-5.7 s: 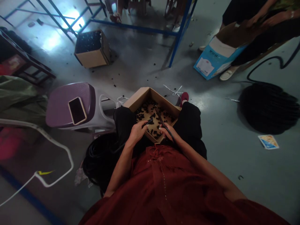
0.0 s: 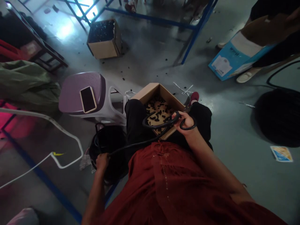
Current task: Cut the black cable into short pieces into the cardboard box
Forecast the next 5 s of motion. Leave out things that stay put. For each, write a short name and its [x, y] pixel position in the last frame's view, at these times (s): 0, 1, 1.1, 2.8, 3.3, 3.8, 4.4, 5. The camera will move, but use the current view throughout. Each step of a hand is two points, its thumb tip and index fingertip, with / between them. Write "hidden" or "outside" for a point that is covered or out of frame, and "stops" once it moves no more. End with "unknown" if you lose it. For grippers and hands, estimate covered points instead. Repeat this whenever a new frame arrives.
black cable: [138, 144] [164, 116] [166, 112] [145, 138] [151, 140] [163, 130] [162, 127] [156, 113]
large black-handled scissors: [183, 122] [190, 121] [189, 120] [193, 109] [180, 119] [182, 117] [183, 115] [177, 122]
left hand: [108, 157]/[109, 154] [160, 112]/[165, 110] [161, 109]/[167, 109] [121, 156]/[122, 155] [140, 139]/[140, 130] [163, 135]/[164, 126] [162, 134]/[163, 125] [154, 116]/[155, 114]
right hand: [178, 112]/[179, 112] [183, 119]/[186, 116] [182, 121]/[185, 118] [185, 110]/[186, 106] [169, 123]/[171, 120] unknown

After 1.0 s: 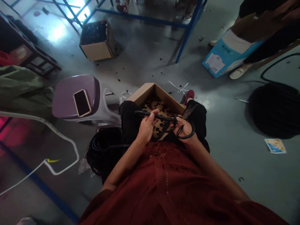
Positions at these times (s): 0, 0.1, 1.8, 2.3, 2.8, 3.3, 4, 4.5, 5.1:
black cable: [158, 117] [159, 112] [141, 139] [147, 141] [158, 130] [157, 128] [151, 114] stops
large black-handled scissors: [184, 121] [183, 119] [187, 108] [175, 118] [176, 117] [178, 115] [172, 121] [166, 123] [165, 124]
left hand: [153, 113]/[158, 111] [154, 110]/[160, 109] [118, 158]/[119, 158] [135, 141]/[136, 131] [158, 135]/[159, 126] [157, 134]/[159, 125] [149, 117]/[150, 115] [150, 116]/[151, 112] [150, 117]/[152, 112]
right hand: [177, 119]/[180, 116] [176, 120]/[179, 117] [179, 110]/[180, 105] [165, 123]/[166, 120] unknown

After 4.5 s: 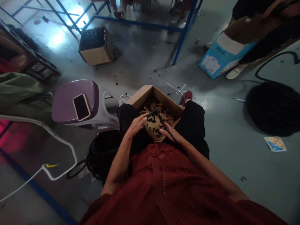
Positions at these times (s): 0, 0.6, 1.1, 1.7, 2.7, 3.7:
large black-handled scissors: [165, 125] [164, 125] [165, 126] [165, 128] [163, 127] [171, 120]
left hand: [148, 118]/[150, 114] [149, 119]/[150, 115] [150, 122]/[152, 117] [153, 121]/[156, 121] [152, 121]/[154, 122] [150, 120]/[152, 115]
right hand: [161, 132]/[160, 126] [160, 132]/[160, 124] [161, 130]/[160, 126] [165, 132]/[162, 127] [163, 131]/[161, 128] [166, 123]/[166, 121]

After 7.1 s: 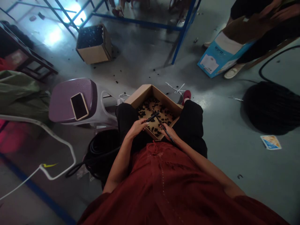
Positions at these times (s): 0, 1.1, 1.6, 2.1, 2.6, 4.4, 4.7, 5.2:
black cable: [149, 119] [149, 121] [149, 120] [150, 120] [149, 121] [152, 117] [159, 126] [159, 130]
large black-handled scissors: [163, 126] [163, 126] [163, 126] [164, 126] [163, 127] [169, 123] [172, 117] [171, 116]
left hand: [148, 124]/[150, 120] [148, 125]/[151, 121] [149, 124]/[150, 121] [148, 124]/[150, 121] [148, 123]/[150, 121] [149, 122]/[151, 119] [156, 129]/[160, 125] [159, 135]/[160, 128]
right hand: [162, 131]/[160, 127] [160, 129]/[160, 127] [162, 130]/[160, 127] [162, 130]/[161, 128] [163, 131]/[161, 129] [164, 126]/[165, 125] [165, 121]/[165, 118] [165, 123]/[166, 116]

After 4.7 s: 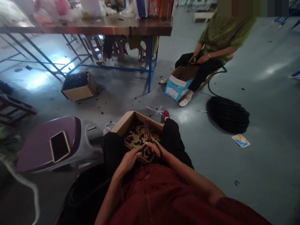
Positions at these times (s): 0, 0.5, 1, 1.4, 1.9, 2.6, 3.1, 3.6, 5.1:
black cable: [142, 149] [142, 153] [140, 163] [142, 155] [140, 150] [136, 144] [142, 147] [143, 150] [142, 151]
large black-handled scissors: [151, 138] [149, 138] [156, 126] [150, 131] [145, 139] [154, 140] [151, 140] [154, 135] [151, 143]
left hand: [139, 153]/[143, 148] [142, 158]/[143, 151] [125, 187]/[128, 185] [144, 168]/[146, 160] [142, 152]/[143, 147] [137, 147]/[137, 143] [143, 150]/[144, 145] [142, 156]/[144, 150] [141, 156]/[143, 151]
right hand: [146, 143]/[146, 141] [144, 146]/[145, 139] [150, 134]/[151, 128] [144, 140]/[146, 135] [143, 146]/[142, 139] [150, 143]/[150, 139] [145, 145]/[146, 140] [148, 142]/[150, 138] [144, 146]/[146, 141]

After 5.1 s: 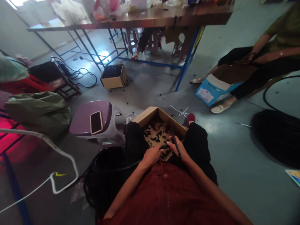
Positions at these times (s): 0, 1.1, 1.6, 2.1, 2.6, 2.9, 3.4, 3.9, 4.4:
black cable: [164, 146] [156, 134] [158, 137] stops
large black-handled scissors: [174, 141] [168, 148] [169, 149] [170, 149] [169, 148] [170, 148] [169, 149] [170, 149] [174, 145]
left hand: [162, 151]/[164, 147] [154, 138]/[155, 135] [157, 140]/[158, 137] [157, 140]/[160, 137] [156, 140]/[158, 136] [157, 140]/[159, 138] [157, 141]/[159, 138] [157, 144]/[157, 138] [154, 147]/[154, 140]
right hand: [167, 142]/[169, 138] [164, 153]/[164, 146] [164, 152]/[163, 144] [165, 151]/[163, 144] [164, 150]/[163, 144] [164, 150]/[163, 145] [167, 152]/[165, 148] [169, 153]/[166, 148] [171, 149]/[169, 145]

